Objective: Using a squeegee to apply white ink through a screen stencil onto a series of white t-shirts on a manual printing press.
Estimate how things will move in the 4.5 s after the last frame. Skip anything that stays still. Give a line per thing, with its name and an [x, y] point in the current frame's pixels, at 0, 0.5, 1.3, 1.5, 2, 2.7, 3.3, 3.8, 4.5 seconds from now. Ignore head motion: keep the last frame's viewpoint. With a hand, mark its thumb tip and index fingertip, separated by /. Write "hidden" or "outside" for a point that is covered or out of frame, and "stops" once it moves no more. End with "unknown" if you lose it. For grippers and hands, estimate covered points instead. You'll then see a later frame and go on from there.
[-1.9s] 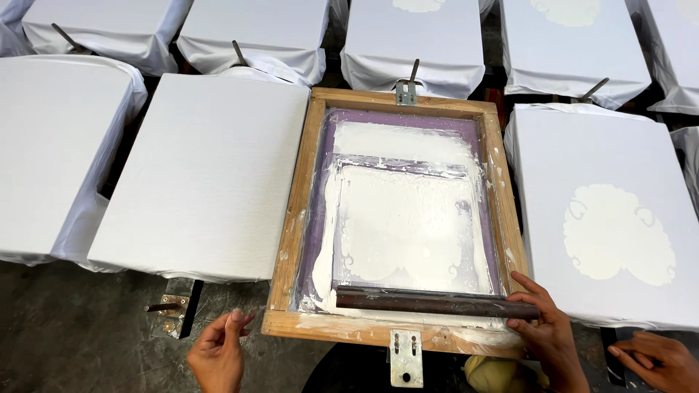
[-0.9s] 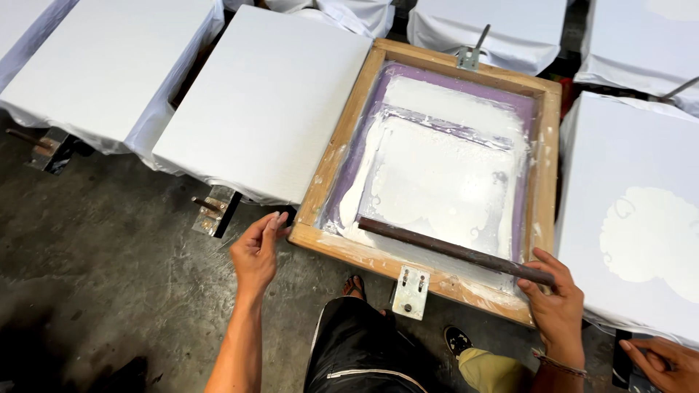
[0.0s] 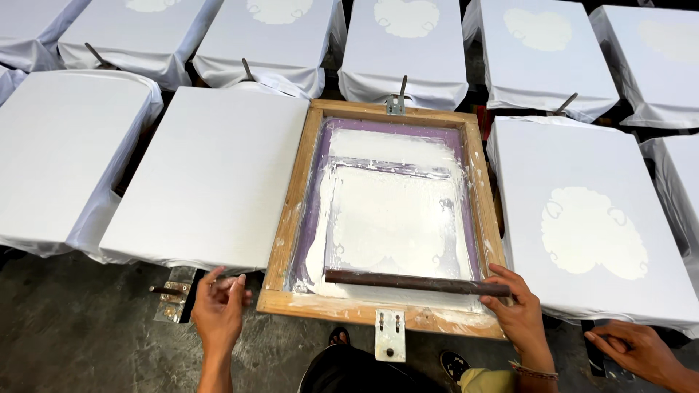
wooden screen printing frame with purple mesh: [390, 212] [388, 208] [391, 186] [390, 185] [394, 188] [394, 188] [394, 188] [387, 193] [393, 201]
dark brown squeegee: [417, 284] [416, 287] [418, 265] [416, 263] [408, 151] [403, 149] [404, 272] [399, 275] [412, 282]
left hand: [232, 275]/[237, 282] [268, 260]/[260, 246] [289, 243]/[277, 236] [299, 255]/[286, 237] [364, 154]/[357, 138] [365, 155]/[352, 144] [351, 273]/[344, 252] [299, 184]/[300, 205] [300, 196]/[293, 219]
right hand: [480, 295]/[483, 281] [477, 298]/[479, 286] [469, 276]/[480, 263] [468, 271]/[485, 256] [443, 169]/[465, 147] [440, 167]/[461, 153] [451, 291]/[467, 272] [460, 292]/[461, 273] [480, 293]/[483, 273]

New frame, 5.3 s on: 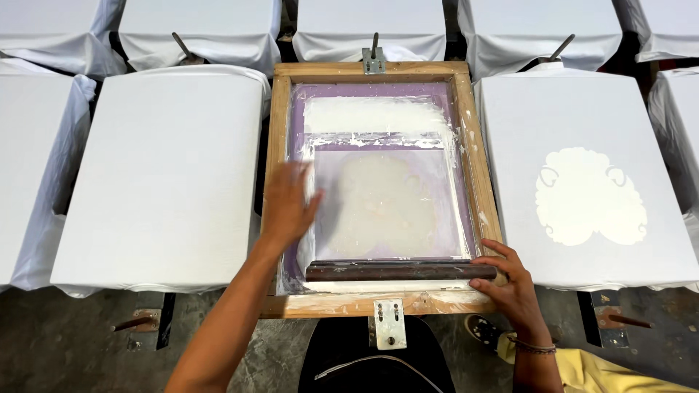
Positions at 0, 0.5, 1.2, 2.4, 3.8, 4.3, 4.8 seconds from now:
wooden screen printing frame with purple mesh: [379, 186] [380, 183] [381, 179] [374, 185] [378, 171] stops
left hand: [322, 190]/[309, 163] [373, 212]/[391, 184] [252, 253]/[257, 245] [265, 270]/[270, 263] [272, 271]/[259, 253] [242, 329]/[247, 335] [243, 322]/[256, 339]
right hand: [470, 281]/[472, 263] [468, 287]/[470, 266] [408, 293]/[377, 268] [464, 288]/[468, 263] [465, 275]/[474, 258] stops

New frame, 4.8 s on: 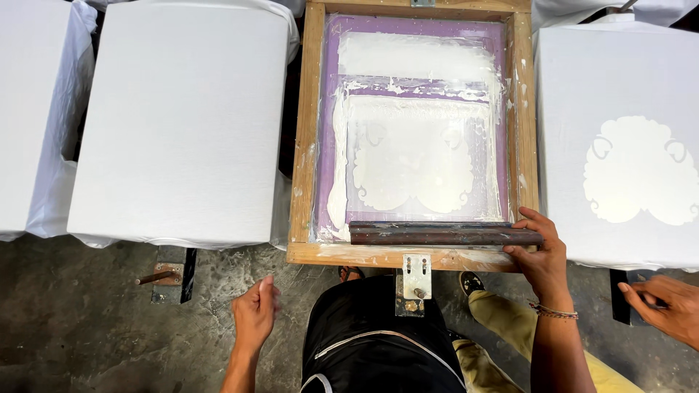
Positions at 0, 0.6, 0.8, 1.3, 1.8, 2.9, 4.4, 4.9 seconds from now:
wooden screen printing frame with purple mesh: [415, 129] [415, 129] [415, 129] [415, 129] [415, 129] [415, 129] [409, 127] [384, 127]
dark brown squeegee: [446, 235] [444, 237] [444, 238] [447, 237] [446, 224] [428, 128] [429, 228] [403, 208]
left hand: [267, 282]/[280, 298] [315, 292]/[315, 294] [298, 286]/[328, 280] [347, 291]/[346, 276] [383, 232]/[378, 209] [365, 132]/[355, 120] [283, 99]/[289, 128] [265, 96]/[268, 124]
right hand: [503, 247]/[514, 228] [501, 250]/[513, 230] [501, 250]/[513, 231] [505, 252]/[514, 232] [486, 236]/[516, 212] [476, 140]/[503, 116] [518, 245]/[513, 226] [489, 220]/[485, 208]

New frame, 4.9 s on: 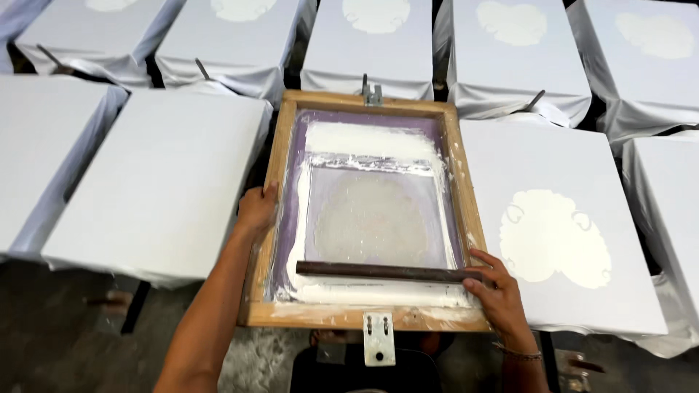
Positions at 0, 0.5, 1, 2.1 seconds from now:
dark brown squeegee: [389, 272] [401, 281] [399, 288] [400, 288]
left hand: [274, 181]/[275, 203] [301, 202]/[288, 184] [352, 250]/[375, 247] [335, 223]/[368, 215]
right hand: [463, 280]/[460, 270] [463, 286]/[463, 274] [466, 294]/[464, 278] [467, 293]/[464, 279]

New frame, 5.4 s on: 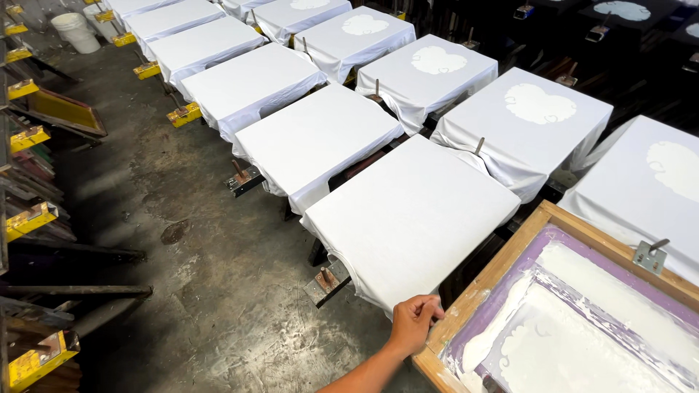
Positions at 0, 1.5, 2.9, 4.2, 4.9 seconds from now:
wooden screen printing frame with purple mesh: hidden [599, 348] [594, 349] [652, 389] [579, 336]
dark brown squeegee: hidden outside [610, 355] outside outside
left hand: [439, 303]/[441, 311] [449, 316]/[440, 318] [545, 324]/[533, 305] [514, 286]/[495, 300] [478, 262]/[459, 267]

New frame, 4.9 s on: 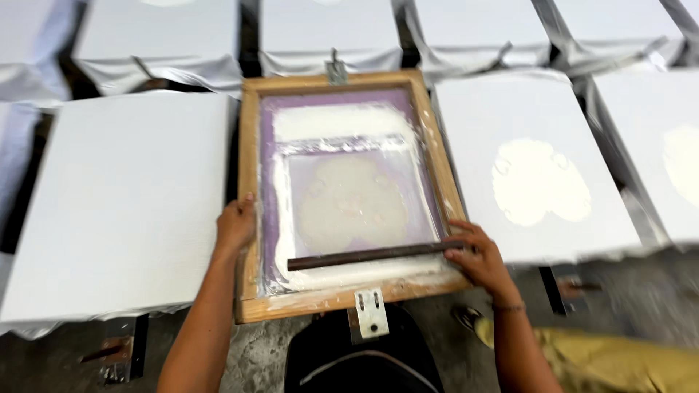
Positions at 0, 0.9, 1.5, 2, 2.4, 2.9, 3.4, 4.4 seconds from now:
wooden screen printing frame with purple mesh: [347, 191] [332, 183] [322, 179] [321, 178] [321, 169] [331, 116] [331, 116] [320, 174]
dark brown squeegee: [378, 255] [356, 162] [392, 274] [381, 270] [383, 266] [352, 126] [357, 152] [377, 265]
left hand: [251, 194]/[247, 208] [252, 205]/[244, 209] [248, 267]/[254, 268] [244, 253]/[241, 259] [252, 266]/[236, 252] [305, 137]/[293, 124] [310, 185]/[297, 185] [248, 193]/[247, 207]
right hand: [440, 255]/[442, 239] [347, 167]/[328, 160] [452, 282]/[448, 255] [433, 274]/[442, 250] [436, 267]/[444, 244] [393, 137]/[409, 112] [403, 188]/[418, 175] [441, 268]/[435, 254]

